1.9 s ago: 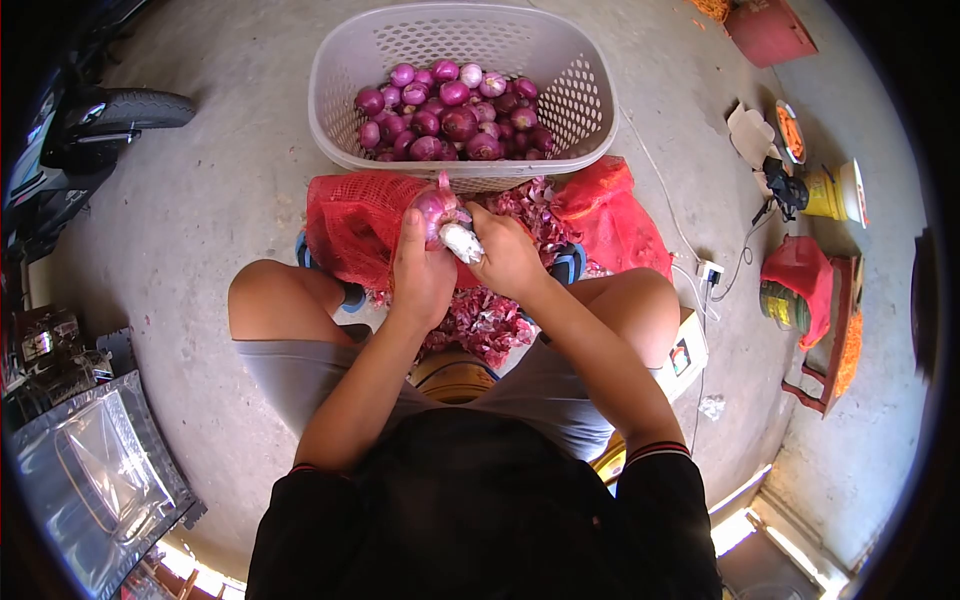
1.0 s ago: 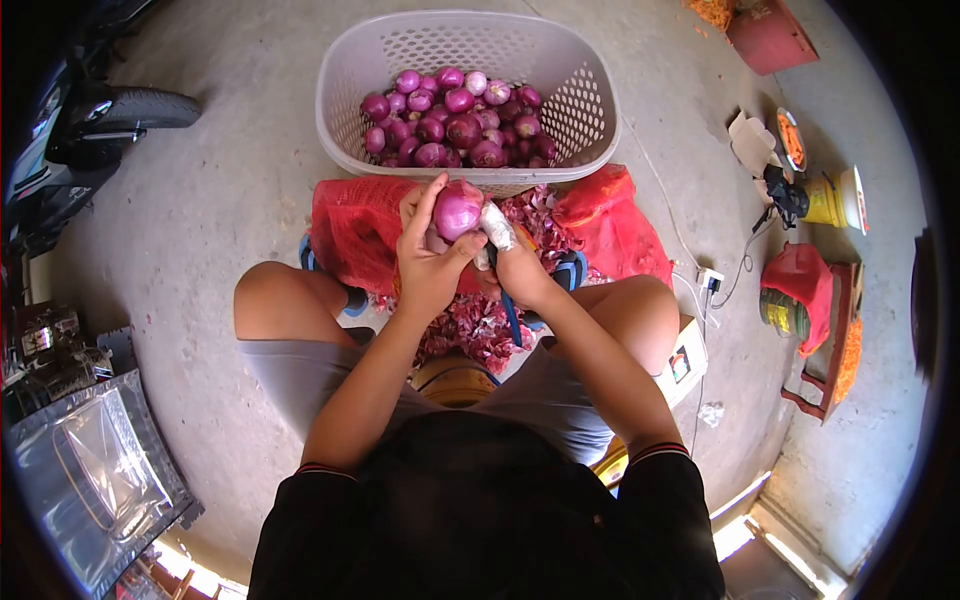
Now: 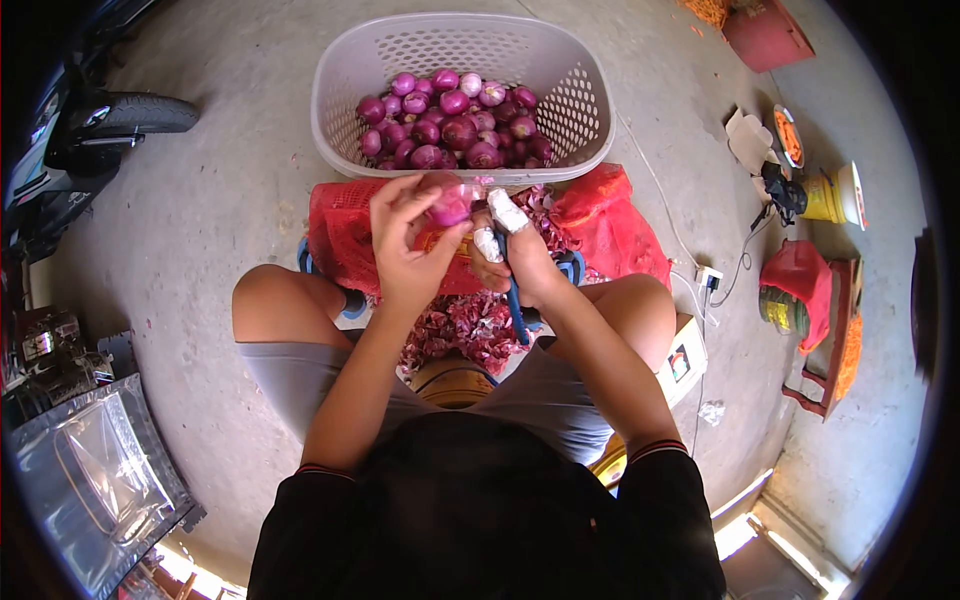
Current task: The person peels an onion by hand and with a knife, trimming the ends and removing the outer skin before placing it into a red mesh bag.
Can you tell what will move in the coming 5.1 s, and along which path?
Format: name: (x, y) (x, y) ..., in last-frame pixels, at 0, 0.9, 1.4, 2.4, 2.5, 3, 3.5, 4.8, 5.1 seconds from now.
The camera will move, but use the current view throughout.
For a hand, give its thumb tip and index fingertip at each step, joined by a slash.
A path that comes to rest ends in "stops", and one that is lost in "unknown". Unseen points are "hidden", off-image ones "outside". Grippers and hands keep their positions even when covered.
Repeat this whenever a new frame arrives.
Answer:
red onion: (446, 201) (444, 215) (448, 228) (426, 218) (431, 221) stops
small knife with blue handle: (506, 264) (518, 209) (495, 223) (496, 238) (499, 225) (472, 227) (461, 233) (515, 212) (521, 206)
left hand: (459, 225)/(431, 186) (419, 205)/(436, 184) (432, 209)/(457, 199) (392, 185)/(432, 202) (396, 188)/(435, 206) (408, 195)/(447, 220) (398, 207)/(439, 211) (425, 220)/(445, 202) (418, 218)/(445, 194)
right hand: (502, 189)/(490, 245) (498, 231)/(516, 203) (482, 241)/(497, 208) (490, 263)/(500, 231) (488, 252)/(508, 220) (461, 245)/(479, 214) (448, 247)/(463, 228) (512, 231)/(511, 200) (517, 225)/(519, 201)

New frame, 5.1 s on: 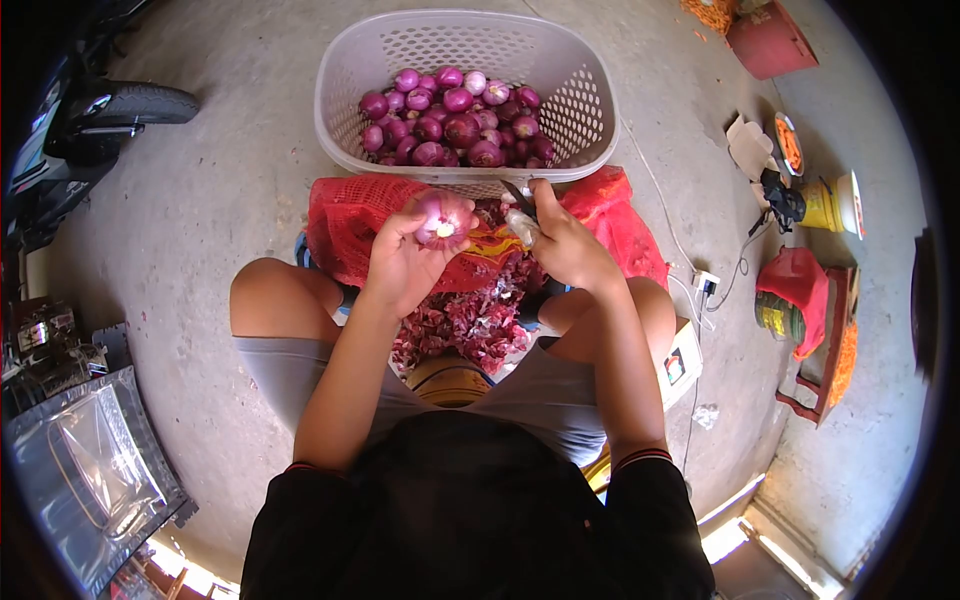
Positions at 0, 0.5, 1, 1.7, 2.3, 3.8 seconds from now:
red onion: (441, 219) (444, 212) (448, 208) (425, 218) (438, 202) (421, 198)
small knife with blue handle: (525, 206) (508, 224) (503, 223) (504, 218) (500, 225) (467, 229)
left hand: (422, 215)/(449, 191) (444, 208)/(441, 187) (459, 218)/(439, 185) (388, 217)/(412, 185) (411, 209)/(429, 164) (405, 196)/(414, 175)
right hand: (521, 225)/(524, 200) (521, 248)/(505, 209) (518, 243)/(506, 209) (505, 247)/(497, 202) (518, 256)/(505, 220) (458, 252)/(459, 239)

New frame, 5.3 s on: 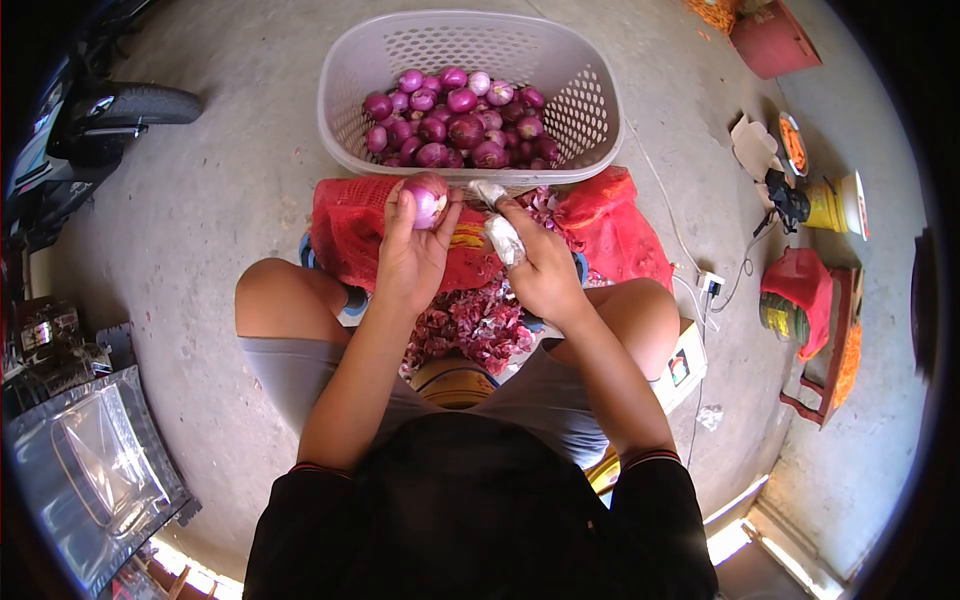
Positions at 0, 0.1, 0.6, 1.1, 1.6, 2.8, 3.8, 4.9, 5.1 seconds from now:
red onion: (426, 201) (428, 204) (437, 216) (438, 217) (441, 221) (439, 224) (439, 224) (436, 212) (440, 212)
small knife with blue handle: (497, 214) (500, 222) (479, 232) (478, 231) (490, 221) (486, 231) (488, 229) (503, 228) (498, 227)
left hand: (400, 191)/(422, 184) (399, 192)/(429, 187) (401, 197)/(456, 191) (403, 197)/(458, 193) (405, 195)/(454, 190) (405, 199)/(465, 197) (405, 197)/(463, 199) (465, 235)/(431, 179) (470, 237)/(438, 183)
right hand: (500, 236)/(503, 193) (496, 247)/(505, 193) (474, 252)/(481, 202) (470, 249)/(478, 207) (477, 245)/(479, 201) (485, 259)/(485, 205) (480, 248)/(473, 210) (500, 251)/(508, 181) (495, 252)/(499, 187)

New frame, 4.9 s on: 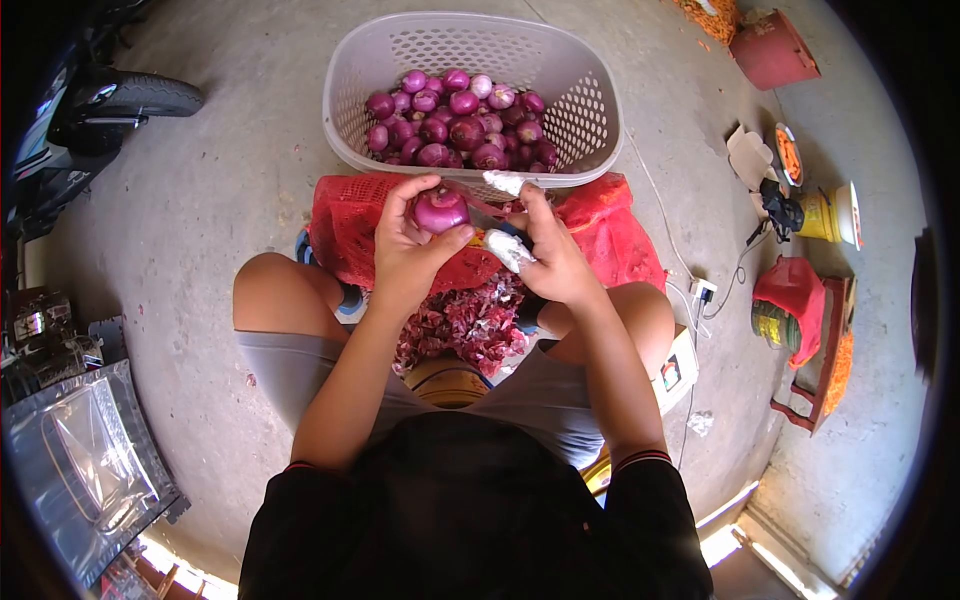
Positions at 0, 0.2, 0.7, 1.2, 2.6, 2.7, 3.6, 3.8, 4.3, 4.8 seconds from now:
left hand: (468, 233)/(437, 177) (473, 236)/(444, 181) (471, 237)/(442, 182) (471, 236)/(439, 182) (469, 239)/(441, 189) (474, 241)/(444, 193) (465, 243)/(428, 201) (465, 239)/(426, 197) (466, 241)/(424, 201) (463, 241)/(424, 205)
right hand: (502, 251)/(511, 182) (496, 251)/(503, 187) (497, 247)/(500, 191) (487, 240)/(485, 191) (495, 242)/(490, 196) (489, 242)/(484, 195) (497, 240)/(496, 182) (495, 252)/(494, 195) (492, 240)/(487, 192) (487, 243)/(482, 196)

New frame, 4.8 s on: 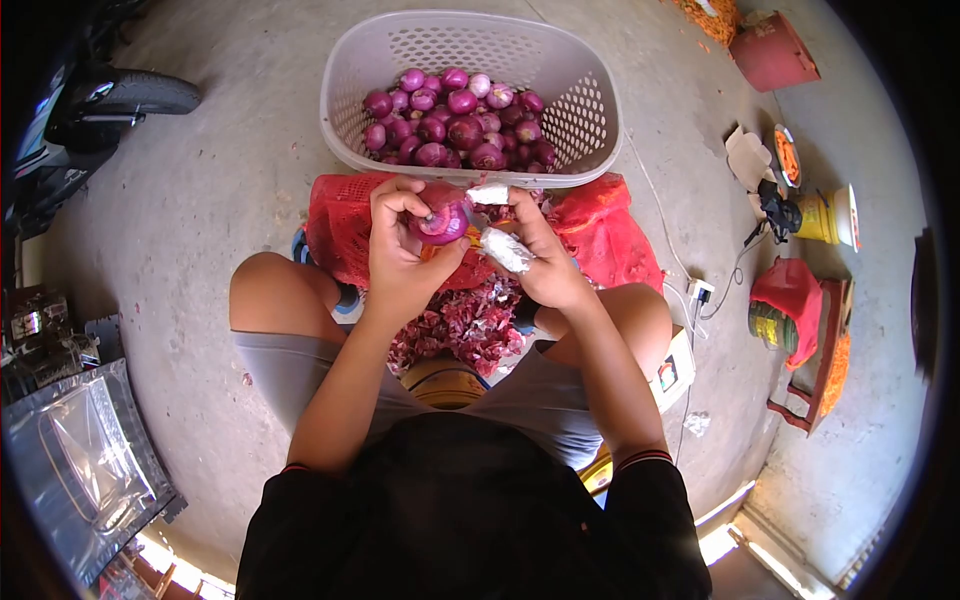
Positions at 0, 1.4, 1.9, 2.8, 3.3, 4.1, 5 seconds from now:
red onion: (441, 214) (432, 210) (425, 209) (447, 221) (452, 218) (468, 206) (457, 200)
small knife with blue handle: (506, 229) (493, 227) (530, 200) (496, 238) (535, 208) (533, 204) (516, 233)
left hand: (462, 242)/(422, 206) (459, 241)/(412, 207) (446, 236)/(396, 201) (410, 201)/(465, 195) (408, 198)/(462, 195) (432, 179)/(479, 183) (422, 167)/(468, 178)
right hand: (485, 245)/(480, 197) (481, 239)/(474, 198) (510, 213)/(512, 178) (494, 258)/(496, 199) (511, 224)/(515, 180) (511, 218)/(517, 174) (509, 250)/(508, 185)

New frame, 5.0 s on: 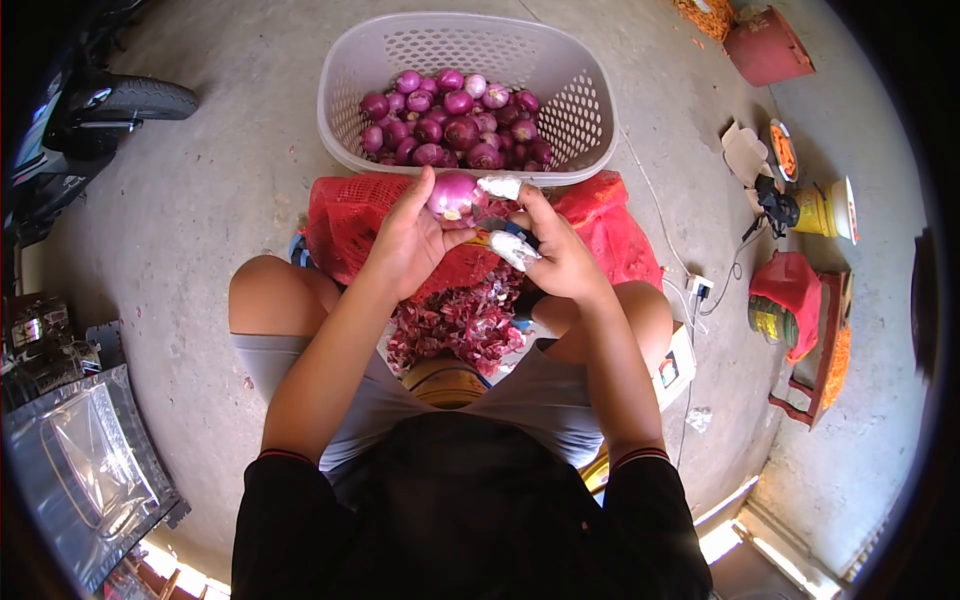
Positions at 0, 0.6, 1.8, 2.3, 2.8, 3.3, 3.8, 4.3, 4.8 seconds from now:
red onion: (454, 198) (460, 204) (460, 201) (468, 205) (465, 211) (475, 219) stops
small knife with blue handle: (513, 229) (517, 226) (553, 214) (542, 226) (523, 226) (526, 221) (538, 213) (531, 223) (544, 209)
left hand: (419, 166)/(465, 176) (421, 167)/(475, 185) (445, 208)/(455, 159) (480, 234)/(465, 172) (481, 238)/(466, 173) (485, 252)/(473, 180) (487, 248)/(475, 172) (491, 244)/(481, 181) (478, 246)/(475, 175)
right hand: (507, 247)/(504, 182) (508, 245)/(504, 189) (532, 218)/(537, 174) (528, 241)/(532, 179) (512, 247)/(511, 187) (516, 241)/(512, 195) (525, 232)/(519, 180) (521, 241)/(511, 194) (534, 226)/(523, 182)

